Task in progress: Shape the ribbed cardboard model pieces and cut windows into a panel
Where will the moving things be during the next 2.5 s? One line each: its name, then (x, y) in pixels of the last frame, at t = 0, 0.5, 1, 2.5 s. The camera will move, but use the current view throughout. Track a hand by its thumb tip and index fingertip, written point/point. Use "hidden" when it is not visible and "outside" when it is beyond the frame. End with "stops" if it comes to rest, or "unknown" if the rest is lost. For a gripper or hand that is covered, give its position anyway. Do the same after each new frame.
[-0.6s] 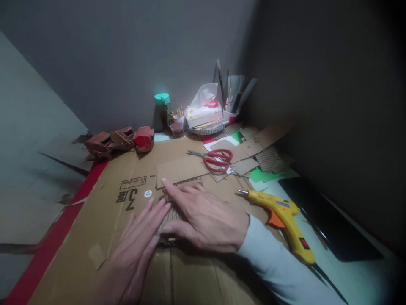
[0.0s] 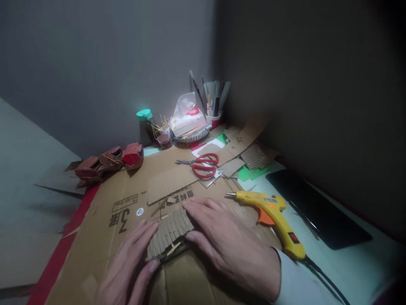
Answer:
cardboard boat hull: (173, 251) (174, 249) (174, 249) (166, 238)
small toothpick cross: (173, 248) (174, 245) (173, 245) (165, 241)
left hand: (149, 257)/(157, 229) (149, 253)/(163, 226) (150, 253)/(160, 224) (139, 232)/(133, 216)
right hand: (188, 234)/(182, 218) (190, 226)/(179, 206) (188, 229)/(180, 205) (191, 252)/(183, 219)

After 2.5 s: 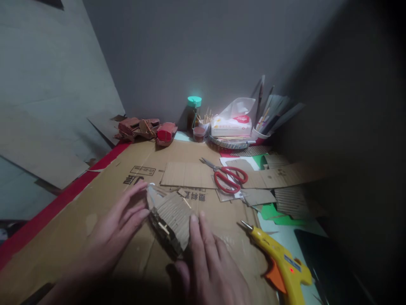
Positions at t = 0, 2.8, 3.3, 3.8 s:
ribbed cardboard panel with two windows: (174, 218) hidden (164, 223) (155, 206)
cardboard boat hull: (162, 222) (188, 227) stops
rectangular ribbed cardboard sheet: hidden (310, 188) (279, 206) outside
small toothpick cross: (164, 228) hidden (154, 220) (140, 217)
right hand: (182, 253)/(188, 218) (362, 168)/(358, 164) (358, 202)/(345, 198) (372, 251)/(347, 240)

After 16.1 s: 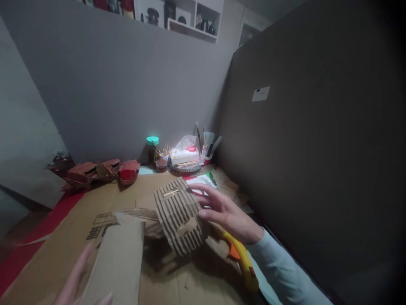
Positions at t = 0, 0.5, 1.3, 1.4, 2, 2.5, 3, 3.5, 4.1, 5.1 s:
ribbed cardboard panel with two windows: (179, 216) (168, 264) (172, 256) (173, 257) (174, 263) (174, 266) (172, 266) (171, 268) (144, 266) (166, 250)
rectangular ribbed cardboard sheet: hidden hidden (141, 238) (140, 237) (148, 219) (151, 217) (149, 216) (148, 212) (128, 205) (155, 198)
small toothpick cross: (185, 224) (172, 272) hidden hidden hidden hidden hidden hidden hidden hidden
right hand: (197, 216)/(188, 188) (192, 252)/(187, 210) (169, 276)/(158, 263) (169, 276)/(160, 269) (177, 267)/(189, 287) (182, 264)/(196, 288) (188, 264)/(188, 292) (192, 275)/(183, 293) (203, 242)/(191, 255) (192, 210)/(193, 219)

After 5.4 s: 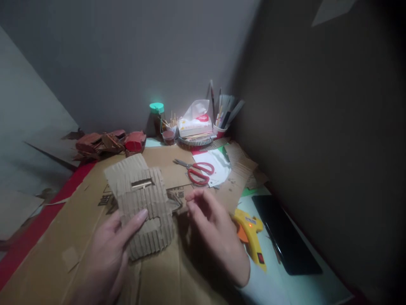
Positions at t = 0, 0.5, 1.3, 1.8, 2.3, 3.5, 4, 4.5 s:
ribbed cardboard panel with two windows: (146, 212) (133, 210) (127, 207) (121, 213) (103, 211) (142, 228) (151, 223) (138, 203)
rectangular ribbed cardboard sheet: (126, 174) (111, 174) (97, 182) (82, 191) (60, 188) (124, 170) (57, 197) (109, 196)
left hand: (154, 209)/(150, 198) (138, 208)/(132, 204) (125, 205)/(125, 194) (124, 208)/(122, 200) (106, 209)/(104, 197) (142, 232)/(146, 211) (111, 212)/(111, 196) (134, 230)/(145, 211)
right hand: (189, 202)/(187, 203) (187, 220)/(179, 224) outside outside outside (185, 217)/(179, 208) (177, 246)/(167, 252) (164, 234)/(145, 230)

